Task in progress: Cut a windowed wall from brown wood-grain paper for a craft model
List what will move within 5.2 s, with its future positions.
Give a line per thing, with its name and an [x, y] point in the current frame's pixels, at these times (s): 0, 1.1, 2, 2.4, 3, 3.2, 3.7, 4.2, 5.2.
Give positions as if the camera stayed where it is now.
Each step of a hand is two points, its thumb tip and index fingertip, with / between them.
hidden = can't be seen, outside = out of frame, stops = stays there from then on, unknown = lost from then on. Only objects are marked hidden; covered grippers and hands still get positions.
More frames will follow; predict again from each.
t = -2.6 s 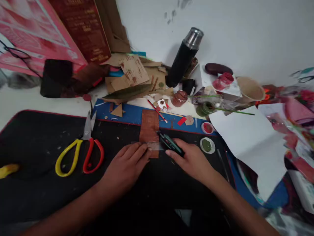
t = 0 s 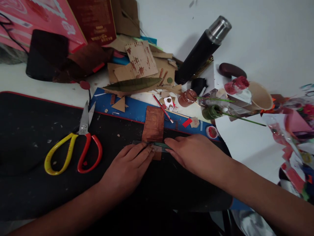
dark green craft knife: [163, 146] [165, 146] [164, 146] [163, 145] [172, 145] [170, 146] [167, 146] [169, 146] [171, 148]
right hand: [173, 150]/[170, 148] [170, 150]/[171, 148] [171, 150]/[171, 148] [173, 149]/[170, 147] [178, 149]/[179, 148] [177, 150]/[178, 149] [175, 148]/[175, 147] [179, 149]/[176, 149] [180, 151]/[180, 150]

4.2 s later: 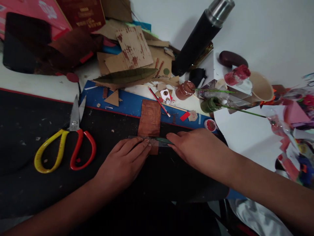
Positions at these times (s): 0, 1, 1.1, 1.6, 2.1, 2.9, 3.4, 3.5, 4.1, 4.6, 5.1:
right hand: [176, 144]/[173, 143] [177, 145]/[177, 144] [176, 145]/[177, 144] [177, 145]/[176, 144] [178, 145]/[176, 144] [176, 144]/[177, 144] [175, 143]/[177, 142] [175, 142]/[176, 142] [178, 145]/[180, 143] [177, 144]/[178, 142] [177, 144]/[177, 142]

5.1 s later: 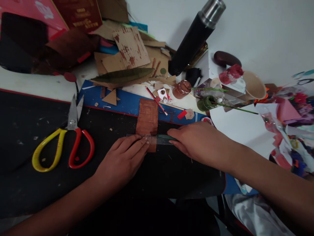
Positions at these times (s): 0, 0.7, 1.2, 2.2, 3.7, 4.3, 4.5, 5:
dark green craft knife: [168, 138] [166, 138] [163, 139] [158, 137] [156, 137] [160, 138] [160, 137] [165, 138]
right hand: [174, 141]/[174, 139] [174, 140]/[173, 140] [168, 141]/[169, 139] [166, 138]/[165, 138] [170, 137]/[166, 139] [172, 139]/[170, 139] [172, 139]/[171, 139] [176, 141]/[175, 140]

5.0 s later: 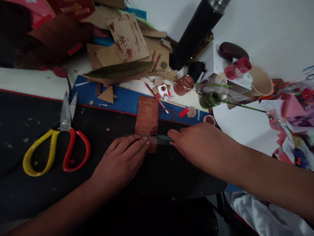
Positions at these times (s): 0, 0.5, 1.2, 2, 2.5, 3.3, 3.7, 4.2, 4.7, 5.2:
brown wood-grain paper: [147, 123] [147, 123] [147, 123] [147, 123] [147, 123] [147, 123] [147, 123] [147, 123] [147, 125] [153, 127]
clear plastic ruler: [145, 140] [145, 139] [145, 139] [145, 139] [145, 140] [145, 139] [147, 139] [146, 146] [144, 146] [144, 146]
left hand: [142, 153]/[149, 145] [142, 153]/[149, 144] [142, 153]/[150, 145] [142, 154]/[150, 145] [142, 153]/[149, 144] [143, 153]/[149, 145] [142, 153]/[149, 145] [142, 156]/[148, 149] [141, 123]/[139, 109] [153, 125]/[147, 125]
right hand: [177, 141]/[176, 141] [174, 141]/[175, 139] [171, 141]/[171, 139] [174, 139]/[172, 139] [175, 141]/[175, 141] [175, 138]/[172, 140] [166, 142]/[165, 135] [162, 149]/[164, 136] stops

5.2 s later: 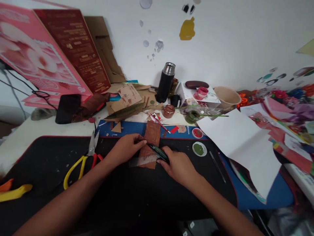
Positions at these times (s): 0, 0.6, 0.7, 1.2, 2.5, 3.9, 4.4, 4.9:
brown wood-grain paper: [150, 144] [115, 108] [119, 111] [122, 116] [130, 117] [133, 119] [139, 123] [141, 123]
dark green craft knife: [159, 152] [158, 142] [159, 133] [151, 128] hidden hidden hidden hidden
clear plastic ruler: [144, 160] [145, 147] [144, 136] hidden hidden hidden hidden hidden
left hand: [147, 140]/[145, 143] [111, 111]/[110, 115] [114, 112]/[114, 116] [116, 117]/[116, 121] [130, 131]/[131, 123] [133, 133]/[133, 124] [137, 138]/[138, 128] [137, 138]/[137, 129]
right hand: [160, 160]/[161, 152] [159, 149]/[162, 143] [158, 140]/[161, 133] [144, 129]/[145, 126] [134, 133]/[135, 136] [134, 134]/[136, 138] [134, 133]/[138, 135] [134, 134]/[136, 135]

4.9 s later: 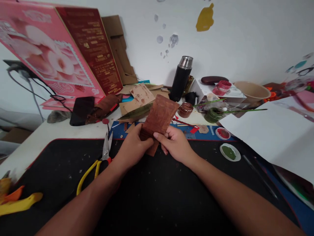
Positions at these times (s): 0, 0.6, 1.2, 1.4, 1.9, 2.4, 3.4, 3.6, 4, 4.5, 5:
left hand: [157, 138]/[156, 128] [155, 134]/[153, 123] [157, 137]/[156, 127] [157, 136]/[157, 129] [157, 135]/[155, 127] [157, 138]/[157, 131] [156, 132]/[155, 127] [156, 132]/[156, 129] [159, 135]/[161, 132] [159, 137]/[159, 132] [156, 134]/[156, 130]
right hand: [154, 133]/[155, 135] [155, 131]/[159, 134] [154, 131]/[157, 134] [155, 131]/[158, 134] [156, 130]/[159, 132] [156, 131]/[157, 132] [159, 128]/[163, 131] [159, 129]/[163, 133] [158, 130]/[163, 135] [157, 131]/[162, 134] [159, 129]/[162, 134]

